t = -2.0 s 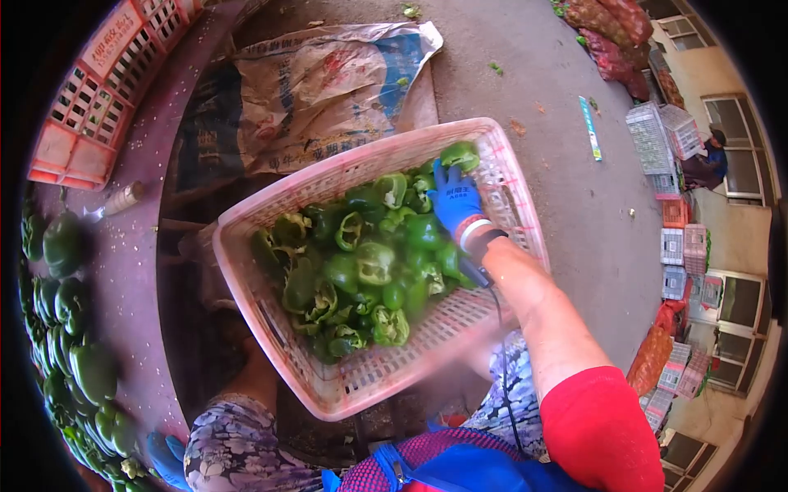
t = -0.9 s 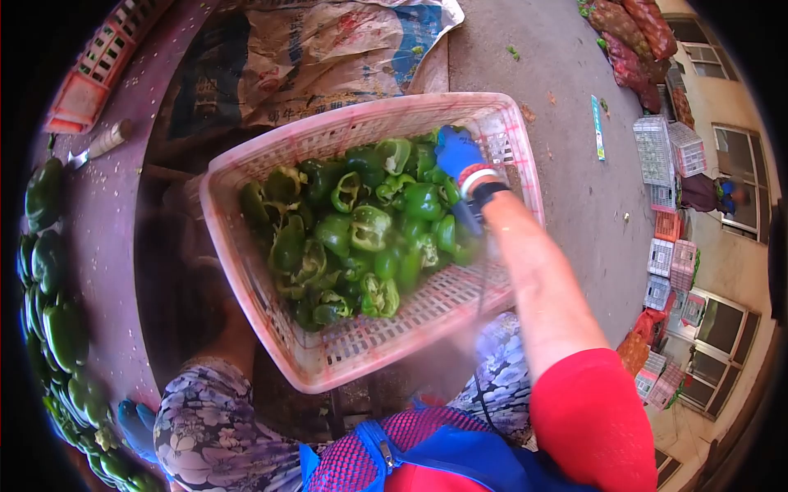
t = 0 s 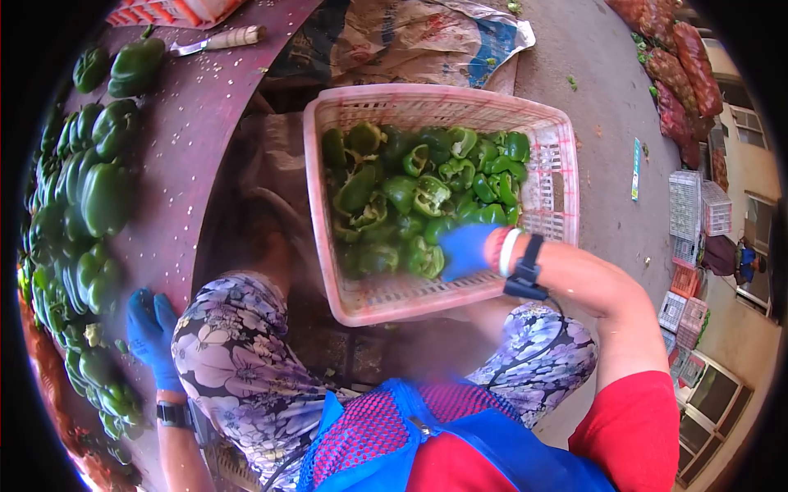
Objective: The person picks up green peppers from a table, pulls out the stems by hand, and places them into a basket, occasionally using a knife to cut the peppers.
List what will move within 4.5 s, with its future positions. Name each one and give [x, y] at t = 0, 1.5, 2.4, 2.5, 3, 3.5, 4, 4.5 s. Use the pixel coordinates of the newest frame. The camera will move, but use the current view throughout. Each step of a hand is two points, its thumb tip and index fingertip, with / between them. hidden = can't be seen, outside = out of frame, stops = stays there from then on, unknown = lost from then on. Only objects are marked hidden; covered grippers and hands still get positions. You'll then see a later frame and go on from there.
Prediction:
light green bell pepper: [98, 278] [115, 275] [406, 228] [425, 226] [420, 200] [407, 176] [402, 180] [474, 157]
left hand: [156, 298]/[144, 293] [95, 325]/[83, 264] [415, 239]/[434, 182] [430, 238]/[442, 185] [457, 215]/[435, 175] [433, 188]/[416, 156] [423, 183]/[411, 165] [437, 192]/[427, 142]
right hand: [447, 268]/[443, 243] [329, 302]/[293, 200] [523, 208]/[516, 157] [484, 235]/[495, 176] [430, 212]/[428, 193] [413, 206]/[439, 175] [413, 207]/[435, 179] [513, 135]/[478, 148]

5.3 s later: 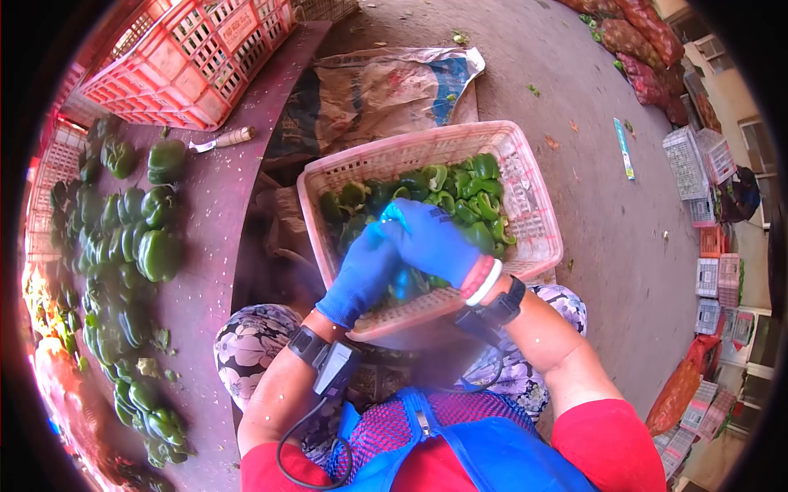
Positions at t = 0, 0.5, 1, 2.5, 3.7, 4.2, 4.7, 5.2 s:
light green bell pepper: [403, 196] [396, 205] [199, 377] hidden hidden hidden hidden hidden
small green pepper with stem: hidden hidden hidden [354, 241] [362, 247] [355, 240] [243, 324] hidden
left hand: [401, 232]/[404, 234] [382, 219]/[399, 225] [213, 398]/[214, 371] [345, 245]/[339, 243] [370, 250]/[350, 229] [372, 246]/[369, 236] [220, 311]/[257, 304] [173, 370]/[158, 370]
right hand: [384, 222]/[390, 216] [430, 175]/[420, 172] [394, 201]/[388, 204] [350, 262]/[348, 230] [374, 218]/[362, 221] [366, 242]/[371, 232] [407, 230]/[398, 217] [397, 281]/[386, 254]

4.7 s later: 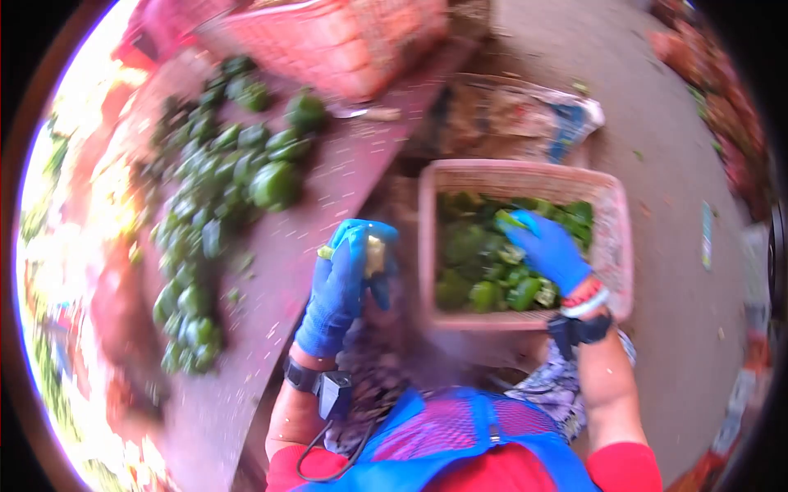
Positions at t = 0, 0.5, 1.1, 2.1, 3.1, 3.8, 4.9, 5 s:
small green pepper: hidden hidden hidden hidden hidden [203, 357] [485, 238] [494, 235]
left hand: [356, 233]/[383, 244] [243, 288]/[227, 284] [213, 275]/[217, 265] [241, 263]/[229, 261] [251, 358]/[239, 355] [210, 352]/[207, 359] [462, 243]/[465, 243] [472, 241]/[472, 233]
right hand: [517, 236]/[511, 224] [490, 281]/[488, 256] [474, 279]/[470, 249] [496, 272]/[495, 245] [488, 283]/[480, 257] [488, 284]/[482, 258] [514, 232]/[492, 214] [521, 222]/[505, 212]

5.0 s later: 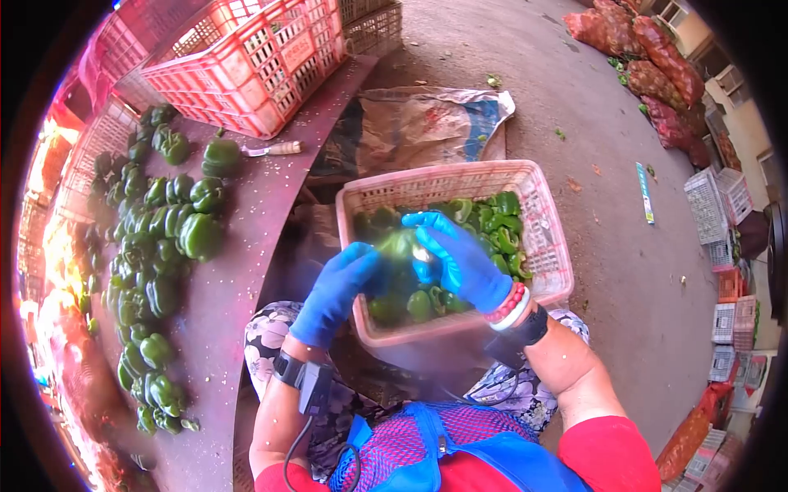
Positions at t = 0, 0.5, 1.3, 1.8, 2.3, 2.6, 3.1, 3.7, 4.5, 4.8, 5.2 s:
small green pepper: [400, 248] [398, 232] [419, 256] [398, 248] hidden hidden hidden hidden hidden hidden hidden
medium green bell pepper: [167, 395] [167, 395] [167, 395] [167, 395] [167, 395] [167, 395] [167, 395] [168, 383] [325, 257] [423, 240] [480, 211]
left hand: [381, 258]/[381, 251] [414, 248]/[405, 252] [424, 266]/[423, 262] [390, 242]/[403, 234] [229, 448]/[224, 448] [189, 421]/[185, 426] [198, 364]/[190, 336] [180, 388]/[153, 387] [325, 291]/[308, 241] [411, 258]/[413, 226] [409, 237]/[418, 222]
right hand: [423, 230]/[407, 223] [416, 256]/[410, 231] [422, 263]/[409, 233] [423, 237]/[411, 229] [428, 275]/[421, 250] [421, 285]/[412, 265] [423, 281]/[419, 264] [425, 291]/[418, 269] [374, 323]/[371, 214] [417, 267]/[422, 216] [509, 193]/[481, 178]

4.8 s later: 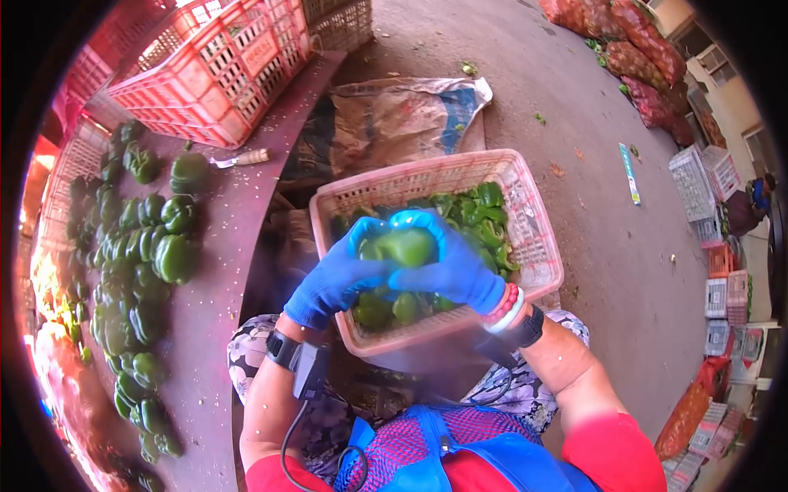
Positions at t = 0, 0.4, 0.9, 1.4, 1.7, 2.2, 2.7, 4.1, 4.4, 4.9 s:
medium green bell pepper: [403, 248] [462, 213] [406, 237] [403, 227] [415, 231] [419, 243] [411, 238] hidden hidden hidden
large green bell pepper: [176, 258] [176, 258] [176, 258] [176, 258] [176, 258] [176, 258] [176, 258] [250, 241] [373, 252] [395, 260]
left hand: [391, 268]/[391, 233] [387, 246]/[396, 228] [398, 260]/[400, 221] [378, 244]/[378, 235] [368, 217]/[364, 221] [406, 256]/[393, 230] [383, 228]/[381, 228] [250, 261]/[238, 223] [355, 239]/[373, 227] [389, 262]/[389, 242]
right hand: [398, 279]/[400, 223] [493, 191]/[461, 175] [396, 242]/[391, 213] [386, 212]/[392, 205] [419, 197]/[399, 207] [407, 227]/[397, 214] [402, 238]/[405, 207] [344, 294]/[342, 216] [370, 272]/[364, 215] [388, 280]/[384, 239]

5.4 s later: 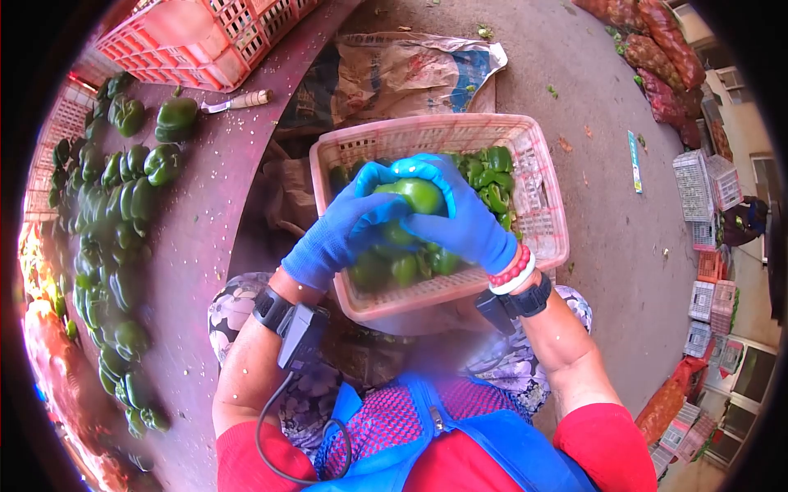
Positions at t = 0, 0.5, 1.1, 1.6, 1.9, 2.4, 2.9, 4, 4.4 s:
large green bell pepper: [410, 204] [439, 175] [415, 180] [441, 193] [438, 185] [427, 197] [441, 202] [422, 178] [435, 187]
left hand: [398, 202]/[400, 181] [423, 169]/[426, 164] [391, 177]/[397, 155] [428, 213]/[430, 159] [433, 207]/[411, 172] [422, 211]/[405, 173] [429, 206]/[407, 184] [424, 170]/[416, 179] [421, 188]/[415, 182]
right hand: [410, 218]/[406, 168] [467, 126]/[452, 125] [448, 201]/[446, 187] [438, 212]/[447, 168] [432, 221]/[436, 162] [403, 228]/[417, 163] [421, 202]/[419, 172] [483, 198]/[489, 177] [429, 197]/[443, 180]

